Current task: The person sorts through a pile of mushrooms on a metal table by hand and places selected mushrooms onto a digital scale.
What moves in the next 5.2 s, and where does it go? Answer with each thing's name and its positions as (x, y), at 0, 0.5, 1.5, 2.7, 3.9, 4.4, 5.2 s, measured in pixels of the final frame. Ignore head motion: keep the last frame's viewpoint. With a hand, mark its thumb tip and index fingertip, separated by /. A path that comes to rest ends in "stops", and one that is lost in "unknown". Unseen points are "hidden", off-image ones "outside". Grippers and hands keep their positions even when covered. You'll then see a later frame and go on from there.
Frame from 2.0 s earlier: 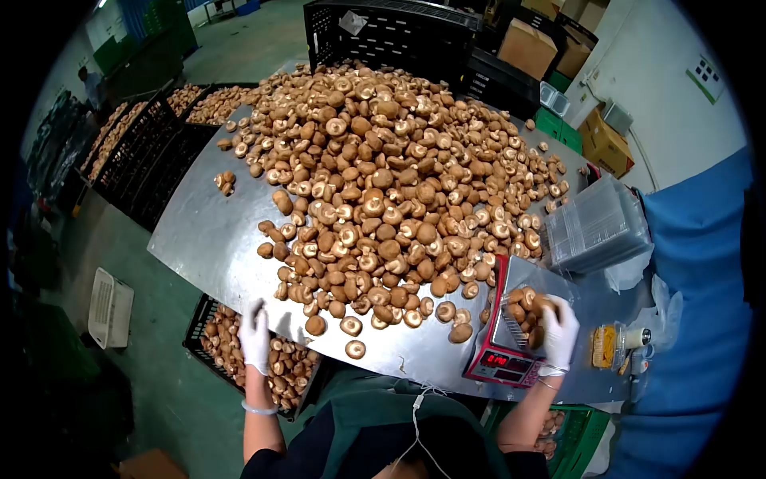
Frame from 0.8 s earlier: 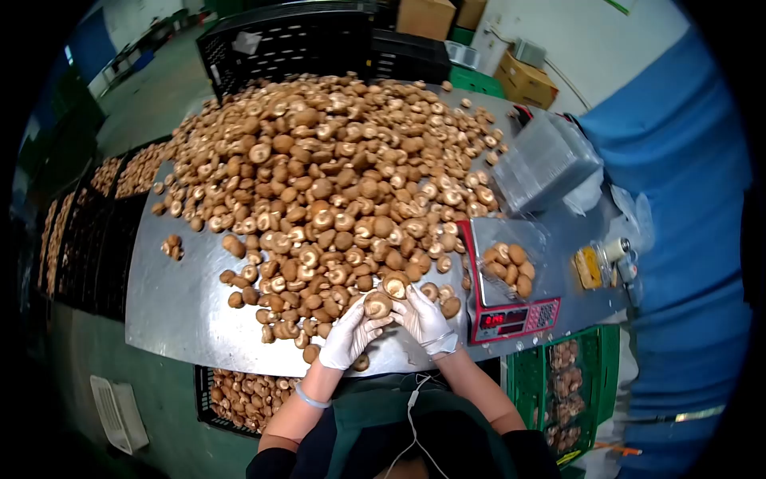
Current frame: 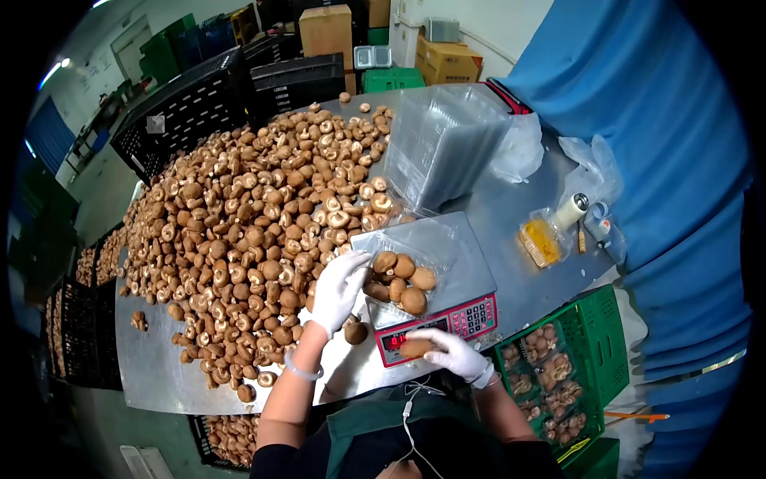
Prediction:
brown mushroom: (278, 347) (253, 369) hidden hidden hidden hidden hidden
brown mushroom: (415, 347) (422, 278) (427, 279) (427, 279) (434, 255) hidden hidden
brown mushroom: hidden hidden (326, 317) (303, 331) hidden hidden hidden
brown mushroom: hidden hidden hidden hidden hidden (273, 279) (403, 253)
left hand: (363, 271)/(366, 261) (245, 372)/(243, 350) (311, 319)/(329, 317) (301, 337)/(312, 331) (336, 325)/(337, 309) (228, 392)/(231, 384) (227, 336)/(227, 325)
right hand: (422, 355)/(409, 333) (424, 274)/(420, 257) (430, 306)/(426, 295) (457, 275)/(463, 249) (428, 265)/(433, 248) (273, 285)/(271, 269) (405, 256)/(414, 236)

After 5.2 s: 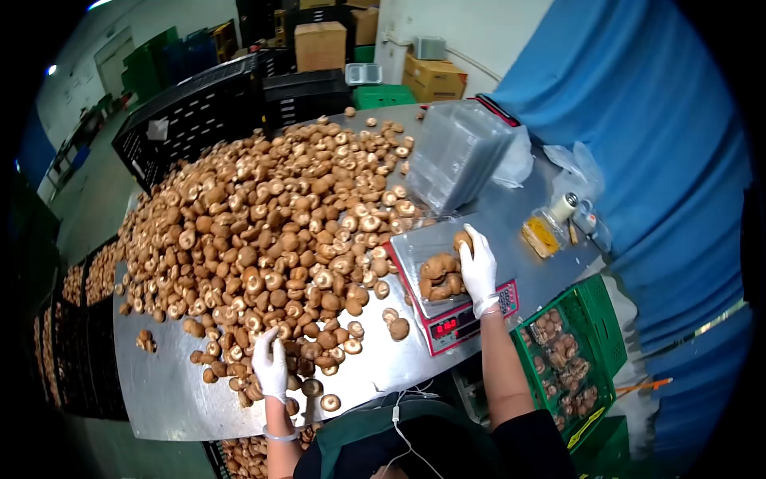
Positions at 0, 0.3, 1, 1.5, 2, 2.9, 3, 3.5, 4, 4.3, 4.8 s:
clear plastic tray: (442, 272) (442, 272) (451, 273) (559, 285) (518, 364) hidden hidden hidden hidden hidden hidden
brown mushroom: (462, 241) (465, 261) (460, 260) hidden hidden hidden hidden hidden hidden hidden hidden
left hand: (277, 342)/(275, 332) (353, 327)/(354, 317) (415, 299)/(414, 295) (509, 309)/(512, 299) (494, 312)/(494, 310) (371, 413)/(371, 402) (357, 414)/(357, 404) (261, 408)/(263, 400) (232, 349)/(223, 338) (252, 325)/(244, 312) (204, 380)/(206, 371)
right hand: (464, 243)/(467, 227) (494, 241)/(493, 232) (484, 278)/(484, 282) (584, 298)/(581, 293) (531, 351)/(524, 351) (444, 138)/(445, 132) (447, 136)/(446, 130) (487, 208)/(499, 193) (400, 306)/(401, 289) (271, 322)/(271, 307) (256, 324)/(247, 312)

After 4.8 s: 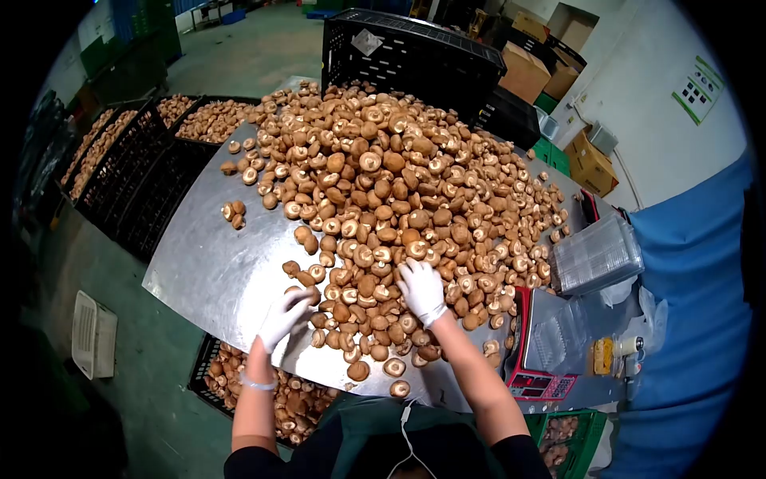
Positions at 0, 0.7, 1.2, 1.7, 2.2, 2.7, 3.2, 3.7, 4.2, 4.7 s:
brown mushroom: (308, 295) (385, 272) (312, 392) hidden hidden hidden hidden hidden hidden hidden
brown mushroom: hidden (441, 299) (462, 316) (401, 352) hidden hidden hidden hidden hidden hidden
brown mushroom: hidden hidden hidden hidden hidden hidden hidden (419, 220) (407, 260) (420, 323)
brown mushroom: hidden hidden hidden hidden hidden hidden hidden hidden (431, 276) (432, 345)
brown mushroom: hidden hidden hidden hidden hidden hidden hidden hidden (384, 251) (413, 306)
left hand: (308, 303)/(313, 294) (366, 262)/(382, 264) (297, 336)/(334, 340) (391, 345)/(405, 342) (338, 339)/(349, 323) (354, 350)/(366, 340) (370, 310)/(371, 296) (390, 241)/(387, 225) (379, 248)/(386, 239) (407, 313)/(414, 295)
right hand: (398, 285)/(397, 270) (456, 296)/(441, 288) (478, 299)/(455, 305) (407, 338)/(399, 325) (408, 268)/(415, 252) (413, 334)/(404, 321) (423, 247)/(419, 232) (415, 233)/(426, 213) (430, 256)/(417, 239) (443, 318)/(426, 298)

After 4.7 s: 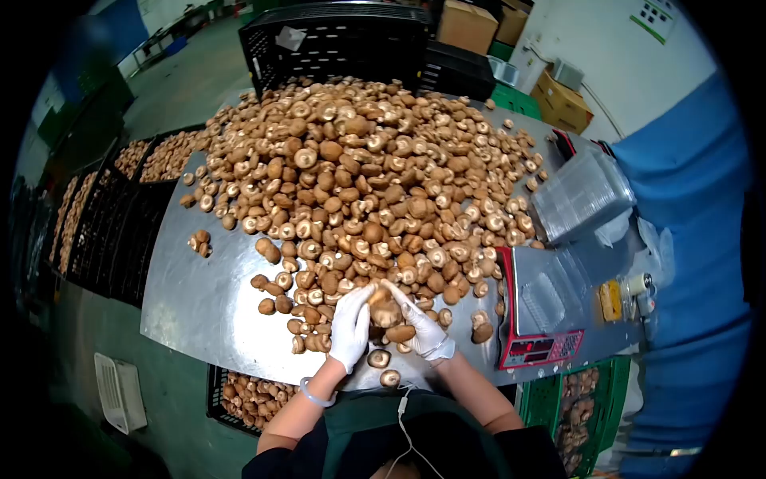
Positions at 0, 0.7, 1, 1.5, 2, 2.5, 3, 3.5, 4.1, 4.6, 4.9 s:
brown mushroom: (384, 313) (565, 285) (557, 329) stops
brown mushroom: (401, 333) (556, 295) (555, 309) stops
brown mushroom: (378, 295) (505, 286) (549, 280) stops
brown mushroom: hidden hidden hidden (397, 338) (339, 349) hidden hidden hidden hidden hidden hidden
brown mushroom: hidden hidden hidden hidden (406, 287) (330, 345) hidden hidden hidden hidden hidden
brown mushroom: hidden hidden hidden hidden hidden hidden hidden hidden (308, 336) (258, 348) hidden
handful of brown mushrooms: hidden hidden hidden hidden hidden hidden hidden (390, 307) (379, 347) (413, 348) (382, 354)
left hand: (364, 307)/(367, 287) (313, 342)/(314, 329) (346, 336)/(352, 326) (382, 336)/(392, 323) (330, 338)/(344, 332) (305, 345)/(323, 328) (322, 329)/(311, 310) (318, 327)/(312, 315) (321, 332)/(318, 328) (266, 347)/(252, 336) (305, 360)/(295, 344)
right hand: (401, 305)/(385, 285) (555, 294)/(572, 274) (482, 290)/(486, 281) (413, 322)/(411, 302) (405, 297)/(409, 272) (364, 351)/(349, 335) (372, 303)/(368, 294) (384, 308)/(387, 291) (372, 346)/(358, 340) (411, 334)/(393, 335) (373, 343)/(361, 338)

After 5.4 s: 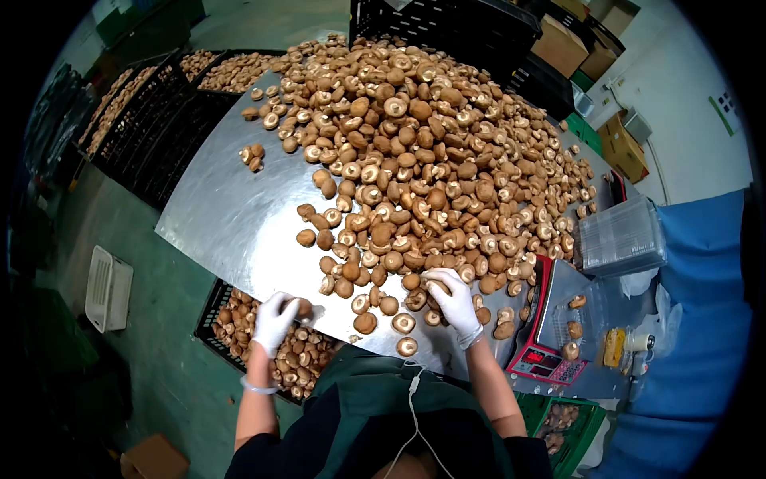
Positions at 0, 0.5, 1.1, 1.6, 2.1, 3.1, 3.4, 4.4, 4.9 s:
handful of brown mushrooms: (433, 292) (514, 314) (484, 332) (588, 340) (582, 332) stops
brown mushroom: hidden hidden (452, 287) (561, 303) (565, 317) stops
brown mushroom: hidden hidden hidden hidden hidden (451, 336) (375, 312) (333, 296) (322, 286)
left hand: (302, 307)/(298, 301) (406, 276)/(411, 254) (444, 279)/(464, 280) (571, 310)/(572, 297) (505, 368)/(506, 355) (443, 327)/(454, 320) (363, 302)/(380, 293) (316, 278)/(333, 284) (304, 273)/(327, 267)
right hand: (431, 286)/(428, 278) (537, 302)/(517, 290) (507, 327)/(497, 308) (595, 344)/(602, 329) (569, 347)/(576, 333) (470, 338)/(479, 310) (452, 307)/(464, 287) (419, 284)/(425, 265) (418, 292)/(403, 280)

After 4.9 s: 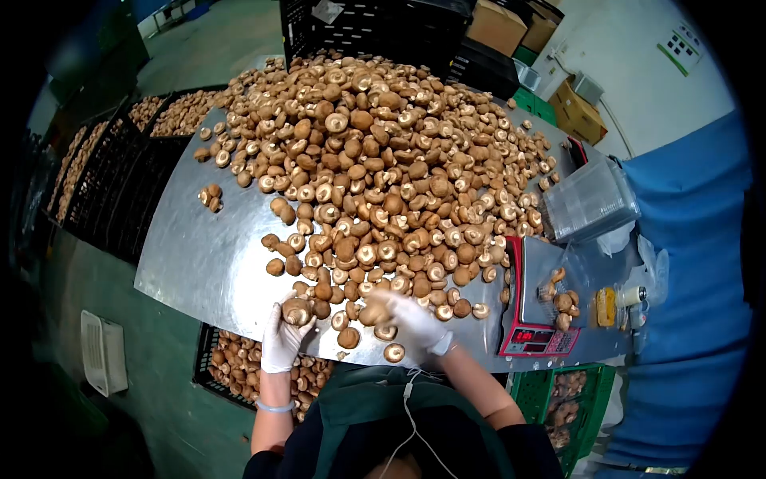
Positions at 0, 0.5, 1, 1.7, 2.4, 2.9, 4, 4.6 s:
brown mushroom: (297, 311) (351, 315) hidden hidden hidden hidden hidden hidden
brown mushroom: (375, 313) (516, 281) (564, 286) (564, 286) hidden hidden hidden hidden
left hand: (277, 303)/(298, 292) (341, 304)/(356, 299) (397, 293)/(399, 282) (367, 256)/(357, 236) (421, 187)/(406, 167) (416, 195)/(402, 179) (370, 303)/(368, 290) (378, 249)/(370, 227)
right hand: (389, 299)/(374, 290) (499, 286)/(514, 268) (517, 258)/(531, 240) (433, 284)/(435, 254) (461, 167)/(463, 158) (451, 191)/(443, 185) (416, 272)/(419, 260) (385, 242)/(393, 213)

